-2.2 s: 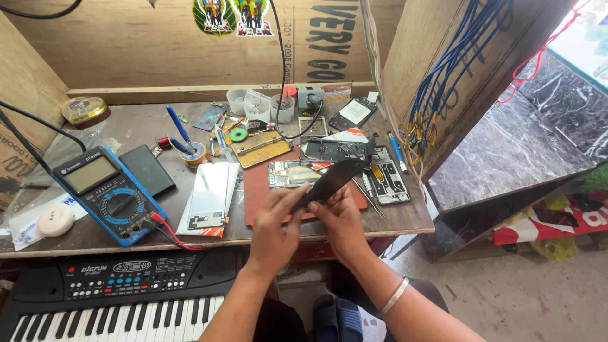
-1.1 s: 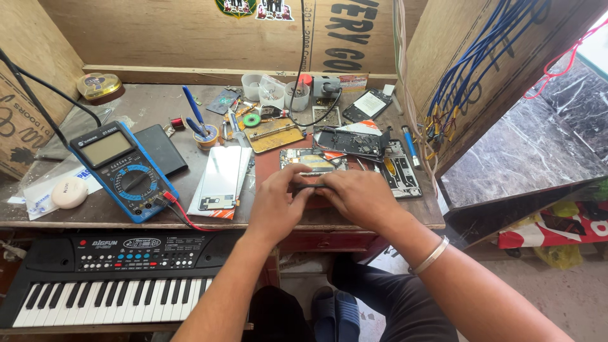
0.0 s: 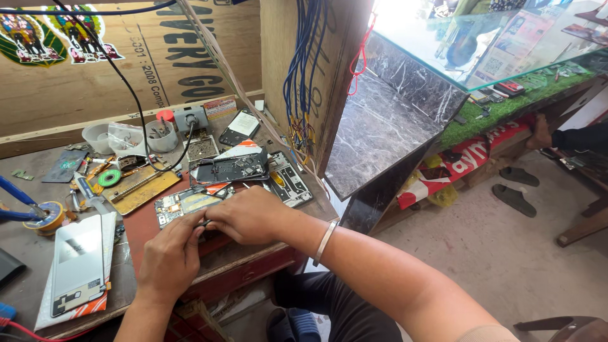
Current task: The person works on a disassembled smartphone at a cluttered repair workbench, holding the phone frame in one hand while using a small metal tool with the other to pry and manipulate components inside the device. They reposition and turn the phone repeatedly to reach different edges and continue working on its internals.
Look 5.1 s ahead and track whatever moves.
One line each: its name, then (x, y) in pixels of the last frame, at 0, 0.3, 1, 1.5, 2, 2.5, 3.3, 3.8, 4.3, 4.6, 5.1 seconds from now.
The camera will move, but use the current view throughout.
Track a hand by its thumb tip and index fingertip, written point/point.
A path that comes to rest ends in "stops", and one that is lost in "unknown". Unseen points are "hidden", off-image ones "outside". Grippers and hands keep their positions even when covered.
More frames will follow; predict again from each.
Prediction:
black disassembled smartphone: (208, 224) (209, 227) (218, 223) (208, 218) (173, 231) (171, 227) (184, 225) (218, 212) (210, 210) stops
left hand: (198, 226)/(202, 208) (201, 231)/(206, 213) (215, 225)/(202, 203) (179, 213)/(180, 204) (155, 214)/(169, 201) (153, 215)/(168, 203) (158, 214)/(173, 204) (196, 219)/(184, 210) (191, 216)/(181, 210) (189, 212)/(179, 206) (196, 216)/(183, 207)
right hand: (212, 228)/(212, 219) (217, 230)/(219, 222) (229, 222)/(234, 216) (221, 224)/(216, 204) (176, 276)/(171, 223) (169, 265)/(167, 218) (185, 250)/(181, 215) (242, 199)/(239, 188) (311, 237)/(303, 229) (365, 308)/(359, 292) (346, 288)/(350, 265)

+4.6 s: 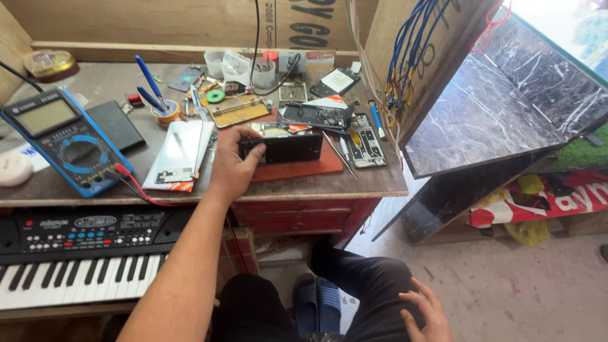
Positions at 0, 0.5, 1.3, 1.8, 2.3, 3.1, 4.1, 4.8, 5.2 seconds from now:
black disassembled smartphone: (282, 149) (284, 150) (266, 130) (262, 136) (257, 132) (252, 121) (257, 133) stops
thin metal pry tool: (339, 155) (339, 155) (338, 153) (339, 154) (362, 183) (339, 260) (378, 227) (376, 145) (345, 159)
left hand: (265, 145)/(259, 137) (270, 150)/(262, 139) (249, 141)/(236, 136) (244, 145)/(227, 133) (241, 145)/(223, 135) (252, 142)/(235, 126) (268, 150)/(260, 132) stops
right hand: (396, 300)/(395, 283) (383, 274)/(393, 256) (345, 170)/(348, 159) (346, 169)/(347, 160) (380, 202)/(367, 188) (314, 264)/(305, 259) (336, 227)/(330, 231) (364, 164)/(364, 186) (346, 177)/(354, 165)

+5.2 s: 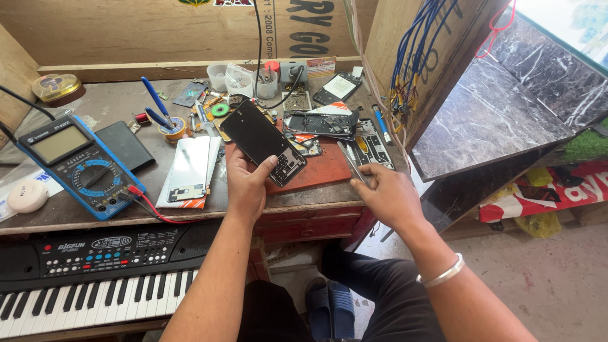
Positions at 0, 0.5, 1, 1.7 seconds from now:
black disassembled smartphone: (263, 143) (277, 151) (283, 157) (284, 157)
thin metal pry tool: (352, 164) (373, 158) (347, 206) (343, 206)
left hand: (275, 158)/(265, 140) (286, 158)/(279, 146) (291, 160)/(284, 150) (292, 160)/(284, 151)
right hand: (354, 182)/(362, 170) (372, 162)/(361, 174) (325, 195)/(327, 187) (320, 194)/(323, 191)

